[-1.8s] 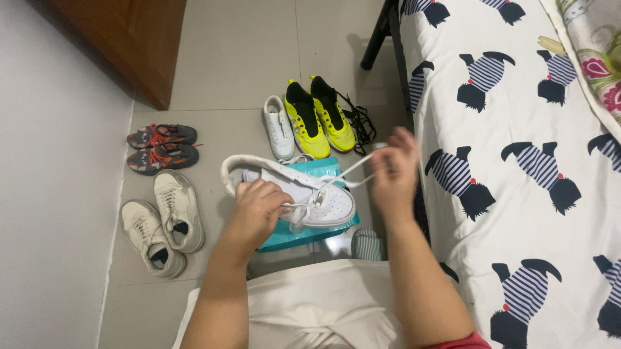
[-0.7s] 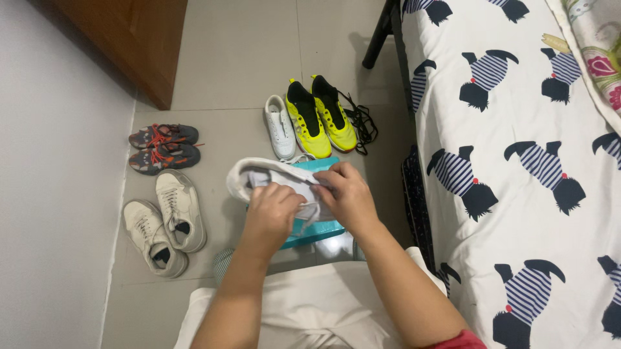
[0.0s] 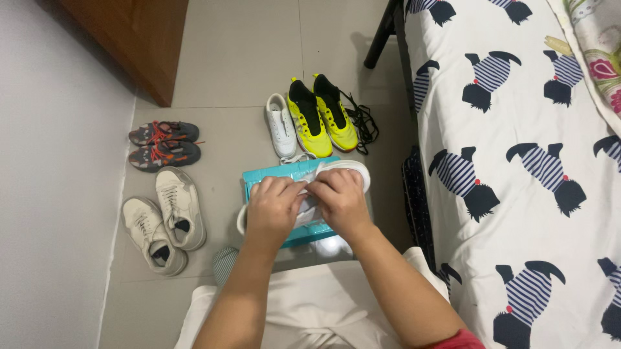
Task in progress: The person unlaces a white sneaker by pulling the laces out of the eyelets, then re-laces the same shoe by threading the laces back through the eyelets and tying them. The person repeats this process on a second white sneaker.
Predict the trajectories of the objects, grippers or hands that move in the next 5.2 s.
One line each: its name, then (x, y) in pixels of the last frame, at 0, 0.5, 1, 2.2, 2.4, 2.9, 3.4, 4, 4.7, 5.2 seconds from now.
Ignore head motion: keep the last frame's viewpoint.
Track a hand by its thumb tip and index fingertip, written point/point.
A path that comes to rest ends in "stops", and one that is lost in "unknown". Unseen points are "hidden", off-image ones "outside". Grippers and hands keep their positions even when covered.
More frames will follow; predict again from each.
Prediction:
white sneaker: (304, 201) (306, 194) (306, 196) (296, 195) (294, 189) (297, 193) (292, 184) (276, 178) (299, 193) (281, 178)
white shoelace: (307, 192) (301, 178) (303, 181) (303, 186) (304, 187) (307, 182) (305, 179) (311, 169) (310, 180) (321, 168)
left hand: (306, 197)/(305, 182) (296, 192)/(294, 185) (298, 196)/(297, 188) (279, 187)/(277, 181) (286, 190)/(285, 182) (286, 188)/(284, 181) (278, 187)/(276, 180) (255, 182)/(252, 174) (290, 191)/(289, 184) (259, 180)/(255, 172)
right hand: (315, 194)/(309, 185) (313, 191)/(315, 179) (315, 190)/(316, 187) (315, 212)/(316, 202) (308, 201)/(314, 184) (316, 196)/(319, 192) (322, 190)/(330, 169) (367, 166)/(370, 164) (316, 191)/(320, 186) (399, 159)/(404, 159)

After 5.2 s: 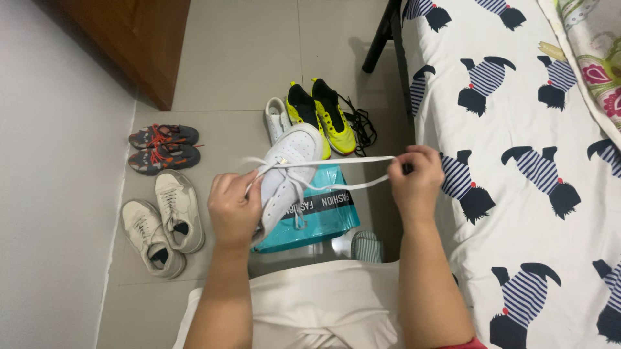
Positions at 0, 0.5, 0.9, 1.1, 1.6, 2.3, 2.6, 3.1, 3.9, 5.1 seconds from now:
white sneaker: (280, 179) (264, 175) (282, 201) (285, 208) (288, 207) (295, 209) (296, 195) (292, 189) (286, 186) (293, 189)
white shoelace: (320, 170) (324, 172) (302, 206) (304, 214) (307, 216) (311, 221) (313, 216) (304, 210) (301, 214) (313, 219)
left hand: (259, 181)/(255, 174) (242, 178)/(237, 172) (277, 191)/(274, 184) (284, 197)/(284, 190) (289, 198)/(290, 190) (298, 199)/(299, 191) (309, 209)/(299, 183) (300, 203)/(299, 197) (291, 209)/(296, 203) (302, 216)/(306, 210)
right hand: (397, 161)/(402, 161) (417, 161)/(420, 160) (329, 194)/(307, 187) (319, 207)/(302, 202) (316, 212)/(313, 205) (310, 201)/(312, 192) (321, 186)/(326, 183) (322, 202)/(316, 186) (323, 208)/(308, 194) (320, 204)/(320, 198)

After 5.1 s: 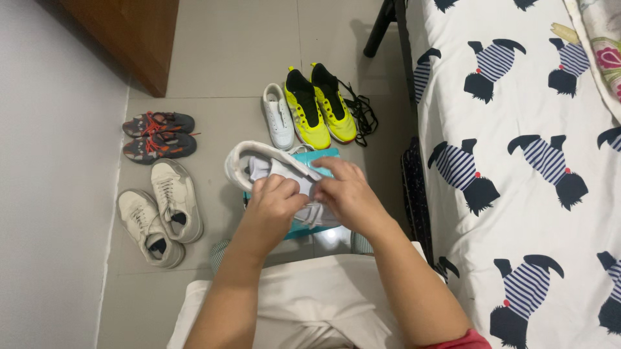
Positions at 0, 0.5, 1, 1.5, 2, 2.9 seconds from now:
white shoelace: (312, 211) (311, 209) (307, 210) (325, 190) (308, 207) (309, 209)
right hand: (319, 196)/(319, 190) (315, 203)/(315, 196) (328, 191)/(315, 178) (379, 143)/(380, 141) (319, 200)/(310, 191) (320, 193)/(315, 189)

